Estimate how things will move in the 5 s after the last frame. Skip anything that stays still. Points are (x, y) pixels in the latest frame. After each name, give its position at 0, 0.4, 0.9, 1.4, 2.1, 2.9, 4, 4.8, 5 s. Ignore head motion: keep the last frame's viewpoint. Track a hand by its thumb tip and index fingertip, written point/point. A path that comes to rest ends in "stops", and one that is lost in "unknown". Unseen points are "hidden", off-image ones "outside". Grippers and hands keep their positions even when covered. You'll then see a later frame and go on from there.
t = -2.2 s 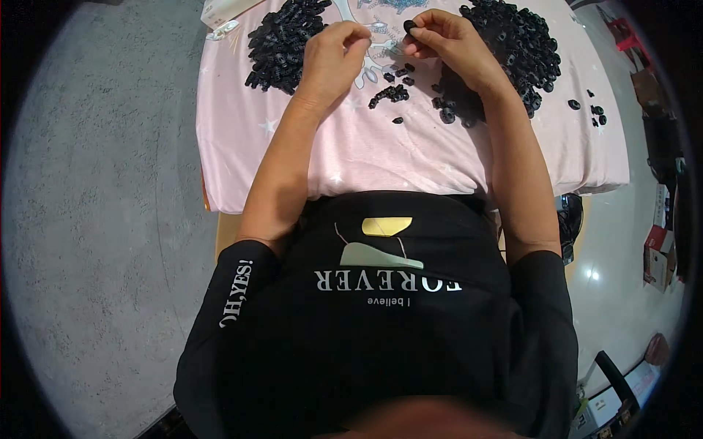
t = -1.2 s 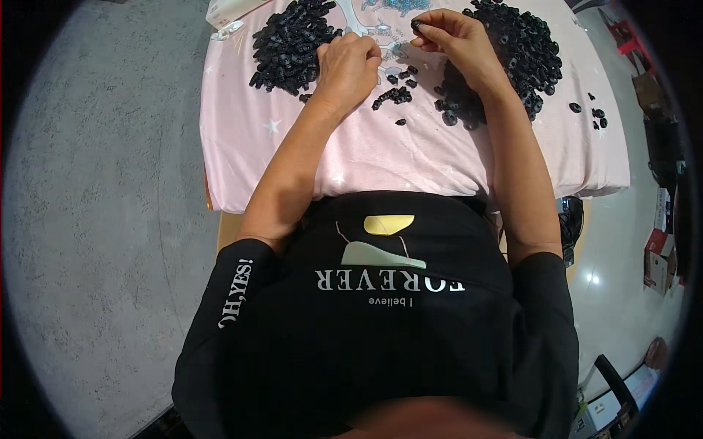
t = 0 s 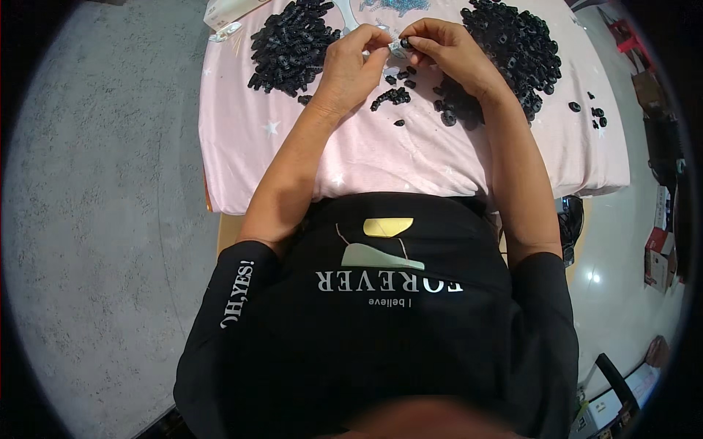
black oval plastic shell: (406, 43) (407, 45) (405, 46) (406, 47) (404, 48) (416, 28) (420, 22) (416, 26) (413, 27)
left hand: (386, 50)/(387, 42) (390, 50)/(392, 46) (388, 51)/(392, 48) (388, 50)/(391, 47) (394, 50)/(394, 47) (390, 57)/(389, 54) (408, 70)/(404, 66) (393, 55)/(392, 51) (389, 49)/(393, 43)
right hand: (410, 39)/(400, 39) (410, 41)/(401, 41) (409, 42)/(400, 43) (410, 43)/(400, 43) (408, 45)/(399, 44) (423, 25)/(411, 22) (425, 21)/(414, 18) (423, 24)/(410, 20) (420, 27)/(409, 23)

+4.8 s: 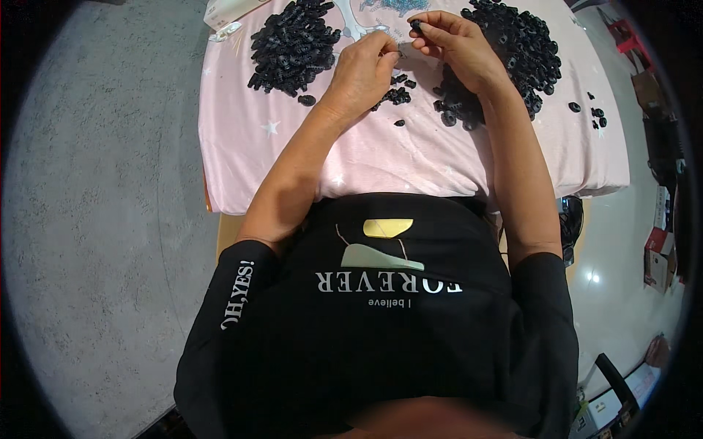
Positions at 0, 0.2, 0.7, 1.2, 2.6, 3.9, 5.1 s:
black oval plastic shell: (416, 26) (412, 27) (405, 37) (400, 43) stops
left hand: (393, 56)/(392, 52) (389, 49)/(393, 44) (382, 40)/(389, 35) (387, 38)/(390, 33) (392, 45)/(394, 41) (393, 48)/(395, 44) (394, 51)/(400, 60)
right hand: (423, 24)/(410, 21) (420, 27)/(409, 24) (411, 37)/(400, 34) (407, 41)/(396, 41) (408, 39)/(398, 39) (407, 42)/(398, 44) (407, 41)/(399, 45)

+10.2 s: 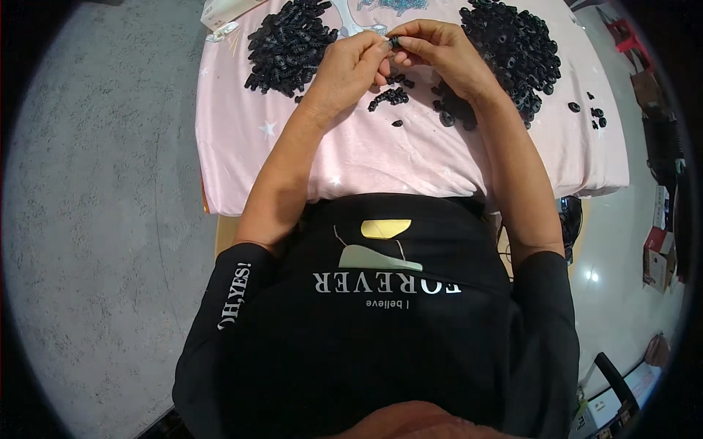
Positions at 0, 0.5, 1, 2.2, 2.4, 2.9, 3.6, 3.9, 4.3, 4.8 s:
left hand: (385, 46)/(393, 60) (382, 47)/(389, 57) (382, 47)/(387, 59) (384, 50)/(389, 50) (388, 51)/(389, 44) (393, 58)/(397, 38) (399, 58)/(398, 35) (398, 59)/(396, 34) (398, 62)/(393, 36) (393, 56)/(385, 32)

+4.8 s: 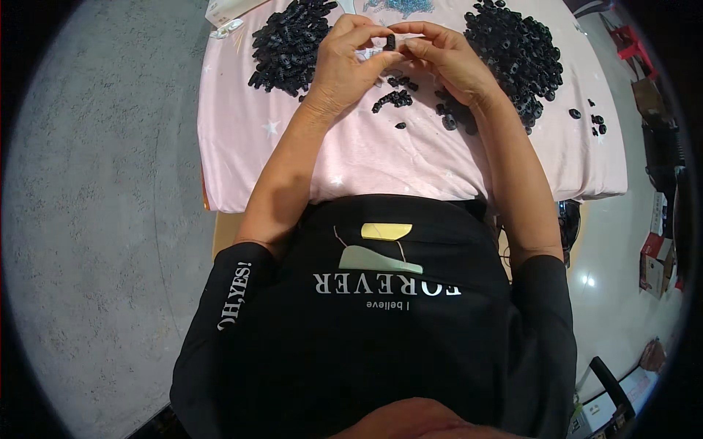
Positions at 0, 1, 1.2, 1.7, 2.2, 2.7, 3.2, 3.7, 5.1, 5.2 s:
black oval plastic shell: (442, 109) (442, 109) (442, 109) (442, 109) (442, 109) (442, 109) (442, 109) (445, 108) (403, 44) (403, 43)
small black plastic insert: hidden (392, 97) (392, 97) (392, 97) (393, 86) (391, 75) stops
left hand: (398, 58)/(391, 34) (379, 67)/(383, 61) (384, 76)/(388, 68) (389, 89)/(392, 78) (389, 85)/(391, 82) (384, 72)/(392, 69) (375, 70)/(380, 68) (437, 113)/(448, 102) (396, 53)/(395, 45) (396, 53)/(395, 44)
right hand: (406, 43)/(394, 31) (438, 21)/(427, 14) (435, 20)/(426, 14) (431, 21)/(425, 15) (432, 22)/(426, 16) (428, 25)/(421, 19) (431, 23)/(422, 17) (438, 20)/(429, 13) (409, 42)/(400, 43) (409, 42)/(401, 42)

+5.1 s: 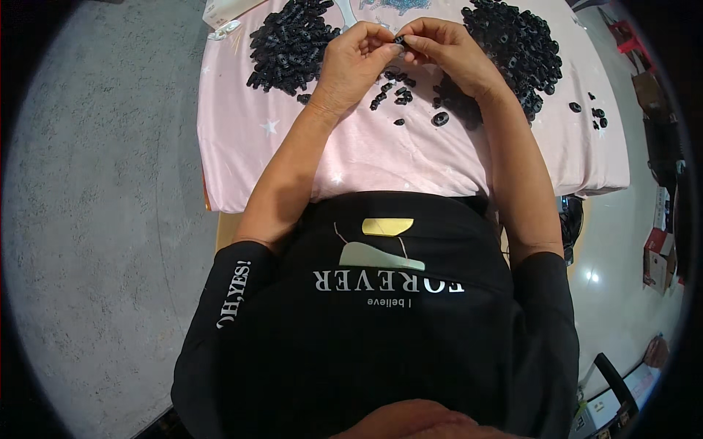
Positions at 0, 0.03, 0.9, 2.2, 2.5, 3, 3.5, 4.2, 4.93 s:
black oval plastic shell: (400, 41) (400, 39) (418, 26) (430, 15) (418, 24) (411, 33) (406, 39) (402, 45) (405, 37)
left hand: (393, 49)/(392, 41) (393, 49)/(392, 40) (402, 65)/(402, 61) (384, 56)/(386, 50) (393, 58)/(391, 51) (390, 47)/(387, 44) (389, 46)/(387, 41) (396, 49)/(394, 49) (401, 80)/(402, 72)
right hand: (406, 38)/(398, 39) (406, 38)/(398, 38) (417, 26)/(408, 22) (431, 18)/(424, 12) (424, 25)/(416, 20) (419, 32)/(407, 26) (413, 37)/(401, 31) (408, 41)/(395, 38) (411, 36)/(400, 33)

